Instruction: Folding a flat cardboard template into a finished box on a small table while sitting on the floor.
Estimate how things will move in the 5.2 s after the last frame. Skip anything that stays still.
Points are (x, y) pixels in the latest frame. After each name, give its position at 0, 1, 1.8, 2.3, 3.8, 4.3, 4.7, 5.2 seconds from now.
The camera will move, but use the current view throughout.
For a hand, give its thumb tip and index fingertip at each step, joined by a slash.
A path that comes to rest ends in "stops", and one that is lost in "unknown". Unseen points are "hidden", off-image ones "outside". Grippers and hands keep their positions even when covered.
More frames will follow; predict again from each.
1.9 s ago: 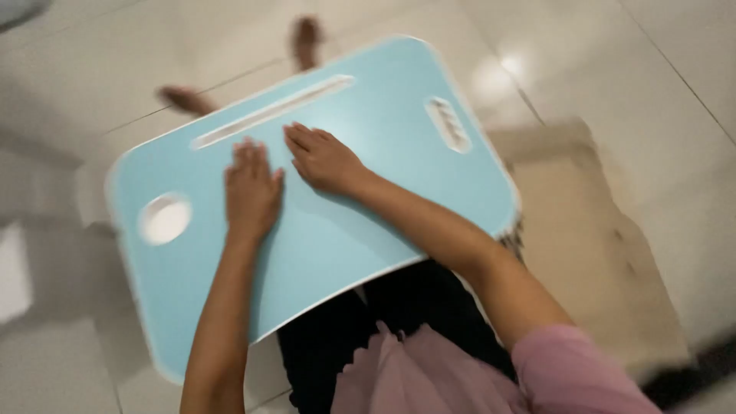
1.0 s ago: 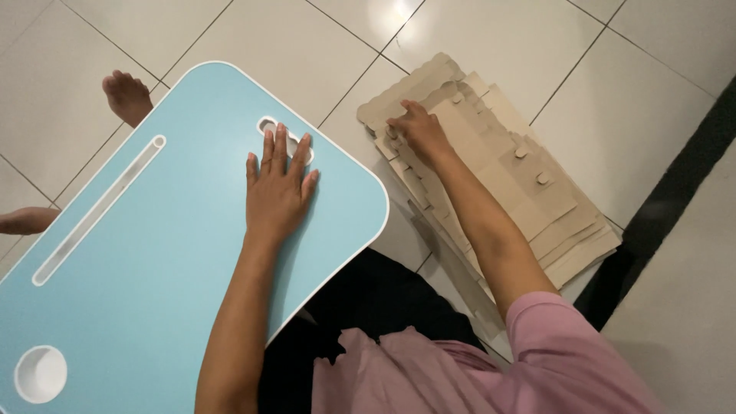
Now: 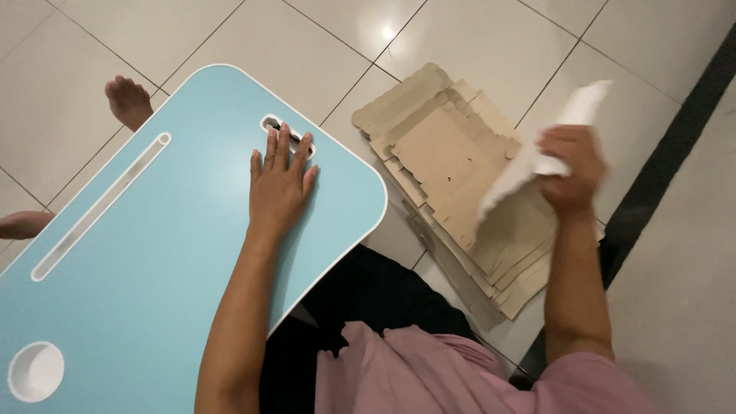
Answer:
brown and white cardboard box template: (536, 161) (157, 263) (180, 232) (142, 239) (157, 262) (134, 253) (123, 255) (136, 242)
left hand: (316, 167)/(306, 135) (136, 250)/(52, 228) (248, 336)/(208, 295) (182, 307)/(170, 291) (193, 352)/(187, 332) (109, 310)/(121, 298) (103, 295)/(83, 281) (213, 239)/(192, 209)
right hand: (533, 145)/(541, 145) (105, 203)/(53, 181) (316, 254)/(268, 226) (269, 209)/(256, 197) (306, 240)/(288, 235) (247, 167)/(245, 160) (213, 162)/(219, 147) (196, 181)/(174, 174)

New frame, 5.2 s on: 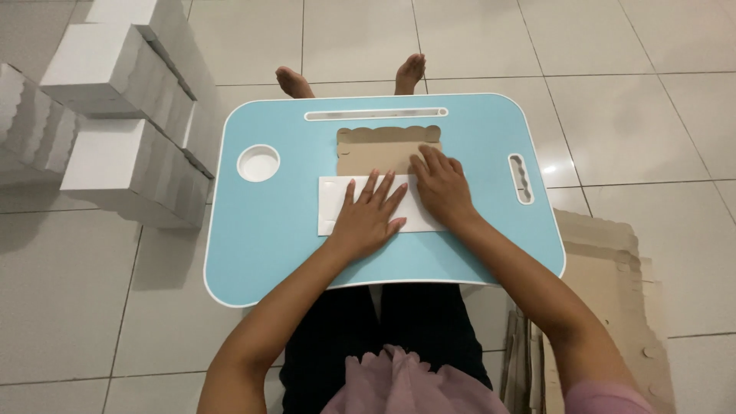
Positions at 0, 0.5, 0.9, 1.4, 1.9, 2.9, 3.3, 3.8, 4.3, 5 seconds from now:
left hand: (404, 218)/(403, 188) (387, 189)/(384, 172) (390, 176)/(378, 150) (386, 175)/(373, 147) (380, 170)/(352, 145) (411, 165)/(415, 144) (410, 169)/(415, 146) (382, 166)/(369, 139) (412, 180)/(411, 153) (362, 171)/(354, 141)
right hand: (420, 173)/(413, 158) (394, 140)/(407, 145) (395, 143)/(408, 152) (396, 147)/(404, 144) (418, 152)/(424, 142) (419, 154)/(426, 136) (422, 156)/(432, 141) (423, 157)/(432, 139) (422, 156)/(432, 138) (371, 183)/(371, 177)

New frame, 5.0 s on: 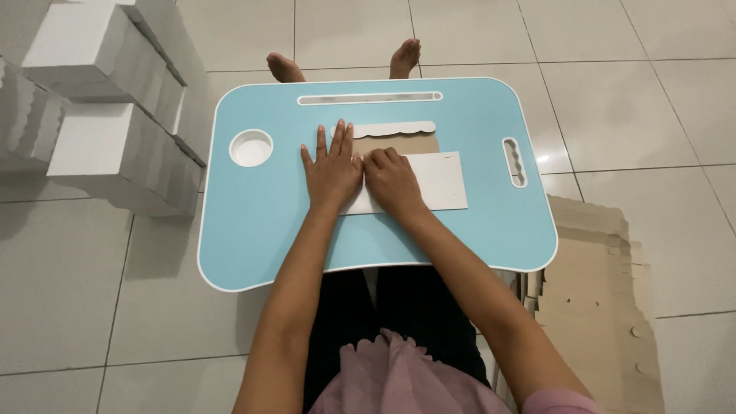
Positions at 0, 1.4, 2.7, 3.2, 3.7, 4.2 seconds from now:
brown and white cardboard box template: (393, 168) (388, 169) (380, 170) (378, 170) (376, 171) (385, 171)
right hand: (366, 170)/(365, 164) (401, 155)/(400, 132) (386, 154)/(392, 132) (405, 139)/(413, 120) (398, 143)/(406, 124) (407, 143)/(414, 124)

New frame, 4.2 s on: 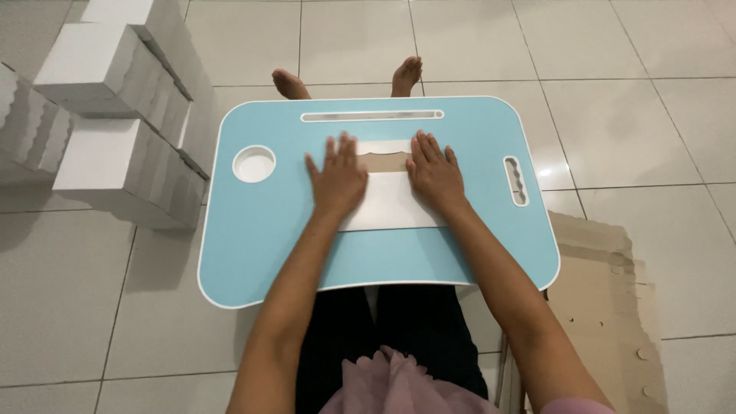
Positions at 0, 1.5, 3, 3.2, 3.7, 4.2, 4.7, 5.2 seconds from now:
brown and white cardboard box template: (385, 186) (380, 177) (403, 193) (403, 188) (400, 191) (395, 192) (389, 187) (388, 186)
left hand: (362, 169)/(353, 141) (362, 209)/(347, 172) (369, 272)/(362, 237) (357, 263)/(350, 232) (350, 266)/(347, 229) (343, 265)/(348, 227) (334, 250)/(339, 250) (397, 261)/(407, 234)
right hand: (408, 159)/(414, 140) (400, 193)/(401, 161) (426, 259)/(427, 225) (464, 241)/(471, 208) (477, 247)/(467, 213) (470, 246)/(460, 216) (480, 232)/(475, 236) (426, 258)/(419, 243)

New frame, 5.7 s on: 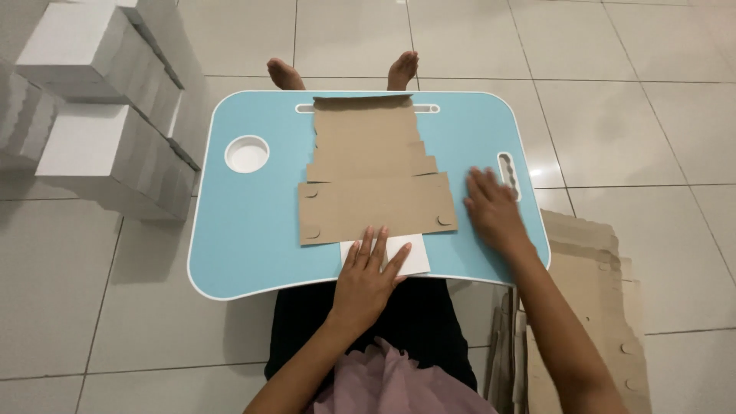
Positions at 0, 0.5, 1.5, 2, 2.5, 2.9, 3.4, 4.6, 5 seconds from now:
brown and white cardboard box template: (373, 184) (379, 184) (365, 226) (385, 222) (390, 219) (392, 216) (393, 211) (403, 231) (397, 226)
left hand: (406, 277)/(410, 244) (394, 259)/(416, 244) (395, 322)/(415, 288) (300, 259)/(291, 230) (334, 211)/(345, 189) (349, 210)/(354, 184) (390, 219)/(374, 192) (370, 214)/(370, 197) (345, 147)/(334, 130)
right hand: (466, 198)/(467, 177) (456, 179)/(448, 154) (389, 248)/(399, 208) (399, 237)/(418, 202) (396, 231)/(414, 198) (395, 229)/(413, 196) (404, 223)/(415, 200) (424, 139)/(428, 136) (428, 131)/(433, 132)

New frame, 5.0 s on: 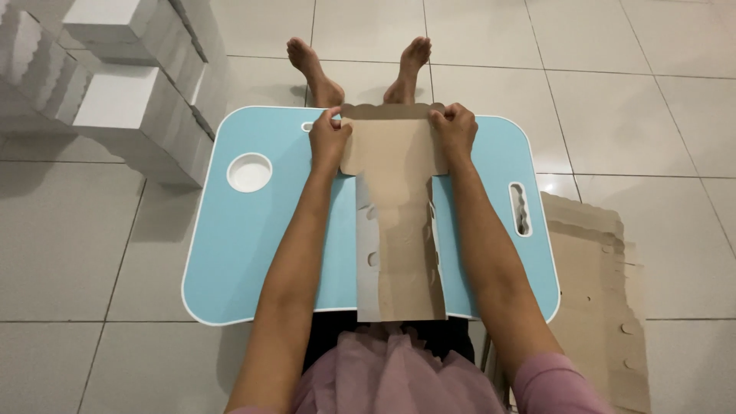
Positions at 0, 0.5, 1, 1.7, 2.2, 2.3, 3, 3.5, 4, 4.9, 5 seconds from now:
brown and white cardboard box template: (398, 209) (396, 209) (393, 206) (393, 204) (389, 202) (389, 204) (390, 201) stops
left hand: (350, 127)/(340, 110) (358, 121)/(346, 98) (359, 126)/(358, 107) (355, 165)/(346, 137) (366, 173)/(360, 143) (357, 199)/(353, 169) (394, 309)/(383, 265) (388, 298)/(376, 268) (381, 279)/(372, 256) (353, 255)/(349, 244) (345, 247)/(347, 233)
right hand: (434, 115)/(439, 117) (436, 100)/(428, 113) (400, 121)/(409, 102) (423, 160)/(424, 135) (412, 169)/(413, 145) (438, 189)/(426, 165) (397, 308)/(412, 259) (420, 295)/(417, 276) (434, 251)/(430, 238) (446, 243)/(451, 255) (448, 239)/(449, 256)

